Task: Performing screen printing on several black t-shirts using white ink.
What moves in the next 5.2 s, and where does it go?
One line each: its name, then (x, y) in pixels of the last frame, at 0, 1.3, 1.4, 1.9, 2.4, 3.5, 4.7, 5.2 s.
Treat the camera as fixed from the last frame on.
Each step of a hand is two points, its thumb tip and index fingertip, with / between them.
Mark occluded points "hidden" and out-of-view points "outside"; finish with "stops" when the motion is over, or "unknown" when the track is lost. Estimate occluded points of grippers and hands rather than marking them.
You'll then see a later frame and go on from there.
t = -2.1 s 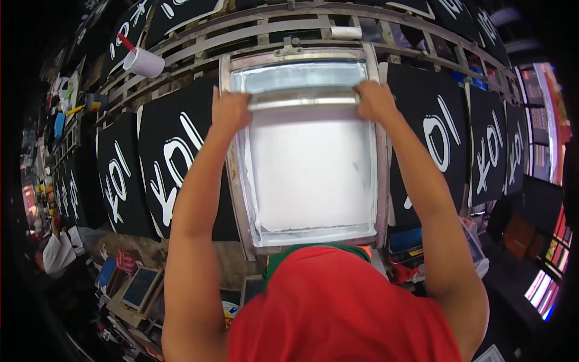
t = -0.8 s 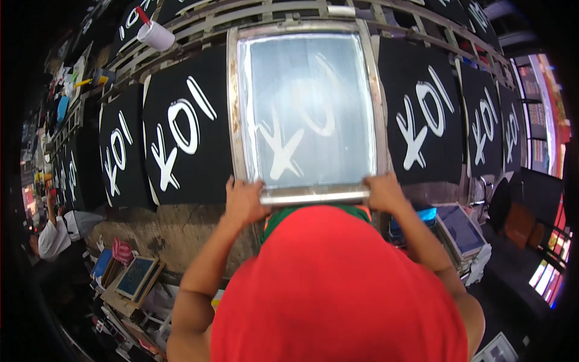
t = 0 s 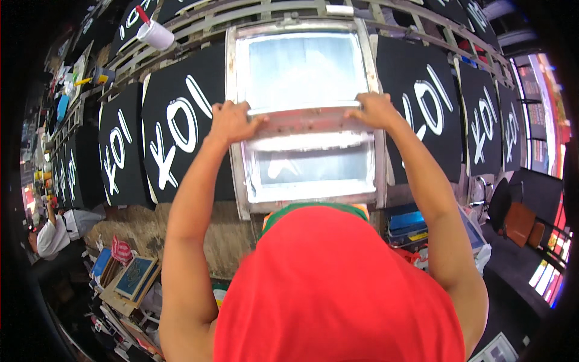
metal-handled squeegee: (306, 120) (310, 143) (305, 90) (310, 146) (301, 53) (310, 174) (297, 36) (299, 36)
left hand: (267, 119)/(244, 112) (247, 155)/(255, 138) (243, 100)/(251, 87) (252, 154)/(257, 136) (245, 61)/(250, 54) (274, 181)/(256, 168) (244, 43)/(247, 31) (246, 44)/(252, 33)
right hand: (344, 115)/(361, 104) (372, 150)/(366, 135) (365, 92)/(358, 81) (365, 150)/(363, 133) (355, 54)/(350, 47) (349, 172)/(360, 157) (341, 42)/(346, 24) (344, 42)/(343, 29)

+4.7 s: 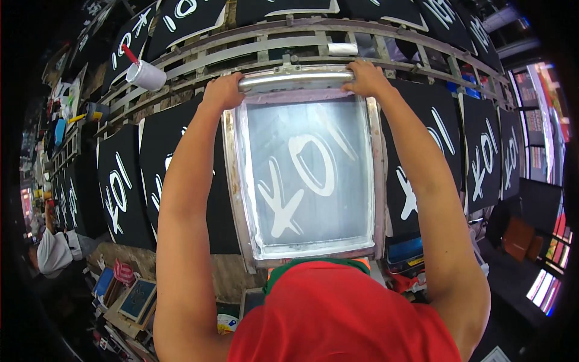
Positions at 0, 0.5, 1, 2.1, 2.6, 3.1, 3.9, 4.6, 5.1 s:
metal-handled squeegee: (296, 83) (298, 82) (302, 147) (315, 176) (413, 168) (418, 163) (436, 160) (424, 184) (417, 107)
screen printing frame: (306, 164) (306, 164) (306, 164) (332, 164) (407, 156) (411, 156) stops
left hand: (239, 92)/(242, 77) (242, 93)/(247, 77) (243, 155)/(249, 144) (293, 228)/(277, 220) (396, 210)/(375, 205) (407, 199)/(380, 193) (399, 179)/(395, 167) (381, 194)/(386, 175) (376, 105)/(379, 94)
right hand: (343, 89)/(348, 65) (346, 88)/(345, 70) (361, 148)/(357, 139) (406, 217)/(399, 219) (461, 196)/(452, 199) (464, 194)/(457, 197) (464, 160)/(468, 134) (453, 184)/(452, 174) (449, 112)/(443, 104)

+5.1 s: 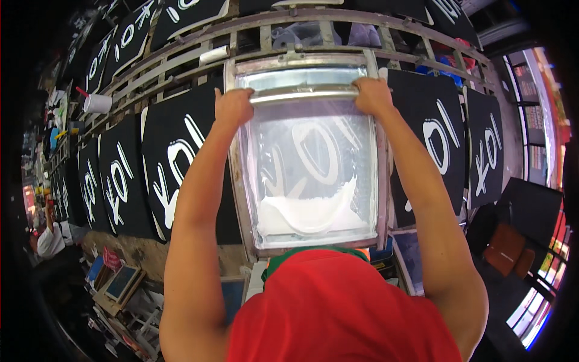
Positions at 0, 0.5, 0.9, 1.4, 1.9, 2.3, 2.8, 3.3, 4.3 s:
metal-handled squeegee: (304, 94) (317, 230) (314, 222) (313, 199) (301, 76) (306, 128) (313, 186) (294, 129) (310, 149)
left hand: (244, 103)/(252, 89) (263, 232)/(265, 221) (274, 228)/(261, 216) (276, 192)/(256, 185) (249, 84)/(246, 72) (244, 137)/(250, 127) (250, 195)/(256, 182) (252, 136)/(243, 121) (249, 157)/(255, 145)
right hand: (360, 94)/(354, 85) (366, 225)/(365, 213) (358, 219)/(363, 201) (346, 189)/(364, 177) (345, 82)/(349, 66) (364, 132)/(360, 121) (370, 189)/(366, 176) (355, 127)/(354, 121) (368, 150)/(362, 137)

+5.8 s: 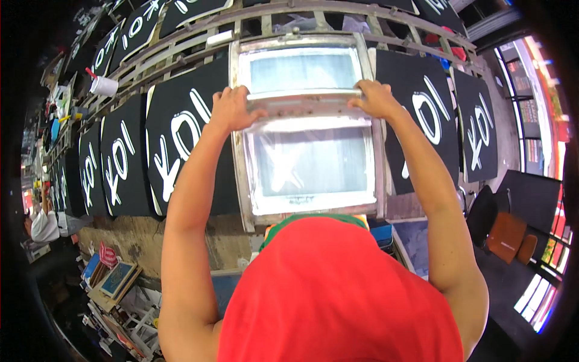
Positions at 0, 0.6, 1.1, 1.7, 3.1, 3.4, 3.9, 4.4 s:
metal-handled squeegee: (303, 105) (297, 52) (299, 52) (300, 52) (300, 126) (391, 122) (414, 119) (413, 122)
screen printing frame: (308, 125) (308, 125) (308, 125) (308, 125) (322, 126) (398, 124) (409, 123) (408, 122)
left hand: (260, 107)/(245, 94) (246, 60)/(249, 47) (248, 60)/(250, 48) (252, 59)/(254, 49) (277, 174)/(263, 170) (369, 164)/(351, 162) (404, 156)/(379, 155) (403, 151)/(377, 148)
right hand: (346, 101)/(358, 89) (338, 58)/(342, 40) (340, 59)/(343, 41) (347, 57)/(345, 49) (400, 174)/(394, 180) (451, 175)/(444, 182) (459, 162)/(450, 169) (458, 159)/(452, 169)

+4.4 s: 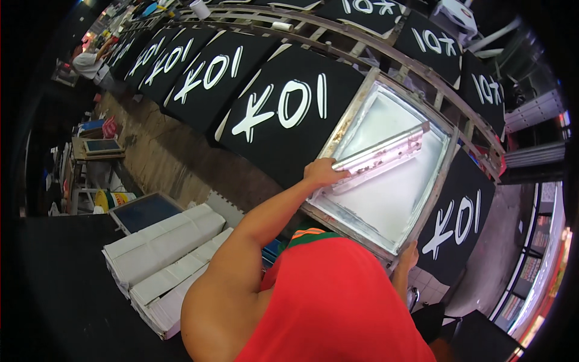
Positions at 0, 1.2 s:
metal-handled squeegee: (377, 158) (383, 173)
left hand: (350, 174)/(333, 162) (342, 146)/(349, 141)
right hand: (416, 237)/(406, 245) (413, 200)/(417, 191)

